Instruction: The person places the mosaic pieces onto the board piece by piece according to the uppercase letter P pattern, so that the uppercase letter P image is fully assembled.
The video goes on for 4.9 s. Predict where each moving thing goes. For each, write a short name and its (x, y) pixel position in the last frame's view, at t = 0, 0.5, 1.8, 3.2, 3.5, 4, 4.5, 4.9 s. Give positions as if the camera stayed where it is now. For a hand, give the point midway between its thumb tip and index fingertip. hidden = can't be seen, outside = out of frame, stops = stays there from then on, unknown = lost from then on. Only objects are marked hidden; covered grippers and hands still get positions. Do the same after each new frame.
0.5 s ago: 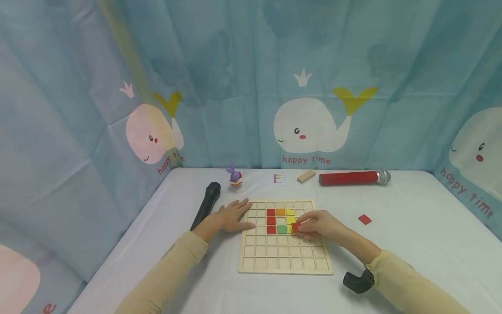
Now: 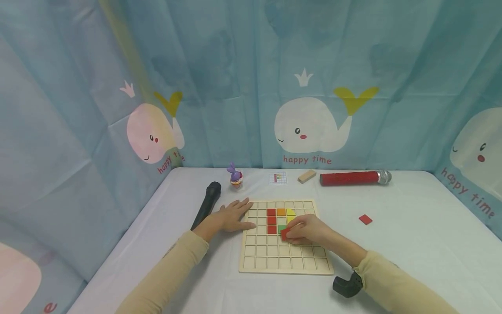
red square mosaic tile: (285, 235) (278, 238) (272, 239) stops
right hand: (281, 234) (273, 237) (269, 236) (322, 208) (338, 203) (354, 200) (364, 203) (365, 211)

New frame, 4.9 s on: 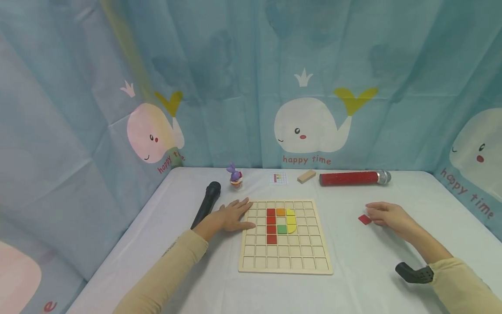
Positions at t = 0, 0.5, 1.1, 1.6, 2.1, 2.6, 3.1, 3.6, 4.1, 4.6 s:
red square mosaic tile: (365, 219) (364, 219) (366, 217) (369, 213) (349, 217) (332, 225) (316, 232) (300, 241) (286, 246) (277, 248)
right hand: (364, 211) (360, 218) (359, 217) (363, 217) (346, 219) (329, 227) (312, 233) (295, 241) (280, 246) (272, 250)

